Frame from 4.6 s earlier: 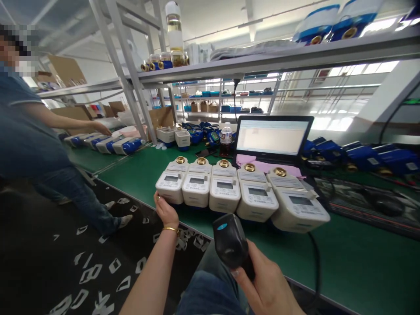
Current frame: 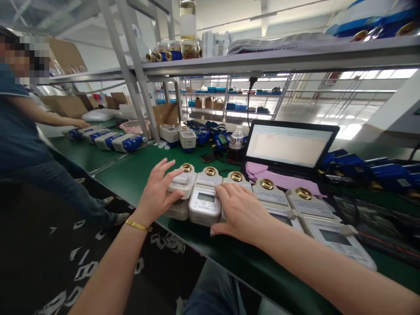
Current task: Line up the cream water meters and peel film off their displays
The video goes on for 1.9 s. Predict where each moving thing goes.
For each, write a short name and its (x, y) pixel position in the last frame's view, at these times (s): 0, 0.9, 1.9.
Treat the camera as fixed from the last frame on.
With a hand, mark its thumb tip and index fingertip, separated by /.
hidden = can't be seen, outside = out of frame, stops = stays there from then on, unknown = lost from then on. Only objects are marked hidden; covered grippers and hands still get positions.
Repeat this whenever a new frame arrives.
cream water meter: (180, 189) (186, 187) (220, 196)
cream water meter: (206, 196) (206, 196) (235, 190)
cream water meter: (325, 227) (325, 227) (353, 231)
left hand: (185, 193)/(183, 172) (192, 195)/(189, 171) (266, 211)/(269, 187)
right hand: (212, 229)/(214, 193) (259, 188)/(258, 150) (369, 234)/(334, 183)

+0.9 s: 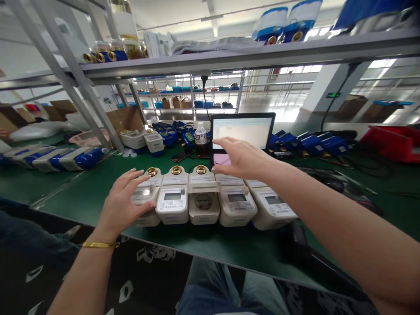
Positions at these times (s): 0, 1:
cream water meter: (146, 194) (169, 194)
cream water meter: (173, 196) (190, 185)
cream water meter: (271, 204) (281, 194)
left hand: (156, 200)/(151, 177) (215, 197)/(219, 175)
right hand: (214, 178)/(209, 144) (289, 194)/(266, 161)

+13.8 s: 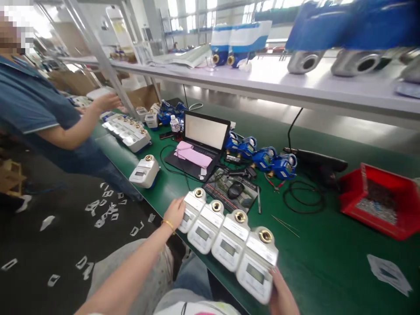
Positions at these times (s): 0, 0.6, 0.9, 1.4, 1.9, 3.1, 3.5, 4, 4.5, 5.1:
cream water meter: (191, 210) (169, 188) (168, 191) (160, 187) (161, 185) stops
cream water meter: (206, 227) (180, 198) (180, 200) (171, 194) (172, 186) (169, 191) stops
cream water meter: (230, 241) (198, 206) (198, 207) (187, 200) stops
cream water meter: (258, 264) (216, 221) (215, 221) (202, 211) (200, 215) stops
left hand: (183, 204)/(187, 199) (164, 179)/(165, 177) (169, 177)/(164, 178) (161, 173)/(157, 174) (147, 165)/(150, 168) (146, 185)/(153, 179) (151, 179)/(156, 174) stops
right hand: (259, 257)/(258, 246) (227, 220)/(223, 220) (226, 219)/(222, 223) (215, 213)/(211, 216) (146, 199)/(152, 181) (159, 209)/(165, 191) (159, 208)/(165, 192) (160, 197)/(165, 192) (160, 212)/(164, 194) (170, 190)/(171, 189)

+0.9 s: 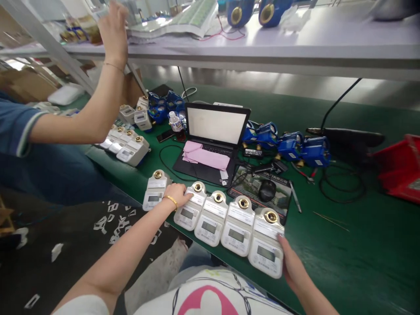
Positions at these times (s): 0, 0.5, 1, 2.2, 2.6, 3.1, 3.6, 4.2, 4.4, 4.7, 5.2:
cream water meter: (156, 191) (156, 191) (162, 192) (159, 196) (160, 196) (158, 197) (157, 197) (156, 197) (155, 198) (155, 201) (157, 195)
cream water meter: (191, 207) (181, 205) (182, 203) stops
cream water meter: (211, 219) (201, 215) (204, 208) (202, 210) (202, 212) (198, 215) stops
cream water meter: (239, 227) (224, 220) stops
cream water meter: (268, 242) (249, 233) (249, 239) stops
left hand: (192, 194)/(185, 195) (180, 190)/(174, 192) (158, 182)/(160, 183) (168, 213)/(173, 202) (172, 203)/(176, 195) (171, 202)/(177, 193) (171, 204)/(177, 193) (170, 205)/(176, 193) (170, 206)/(177, 194) (182, 217)/(186, 196) (169, 205)/(174, 199)
right hand: (275, 233)/(265, 233) (260, 228)/(252, 229) (173, 230)/(173, 205) (193, 238)/(194, 216) (192, 238)/(194, 216) (193, 227)/(195, 217) (196, 243)/(194, 219) (203, 216)/(202, 212) stops

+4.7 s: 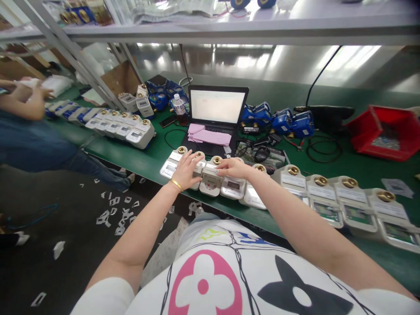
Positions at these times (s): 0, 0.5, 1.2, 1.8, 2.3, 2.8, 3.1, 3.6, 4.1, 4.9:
cream water meter: (255, 190) (255, 190) (255, 190) (255, 190) (258, 182) (262, 181) (262, 181) (264, 184) (264, 182) (261, 181)
left hand: (198, 176)/(202, 156) (185, 169)/(189, 164) (204, 172)/(206, 172) (214, 176)/(214, 175) (231, 173)/(226, 177) (229, 180)/(226, 184) (228, 185)/(229, 184) (200, 166)/(202, 159) stops
right hand: (217, 173)/(214, 172) (217, 173)/(214, 172) (221, 176)/(219, 175) (238, 176)/(235, 173) (255, 200)/(254, 178) (264, 187)/(258, 180) (264, 182)/(257, 178) (270, 191)/(261, 177) stops

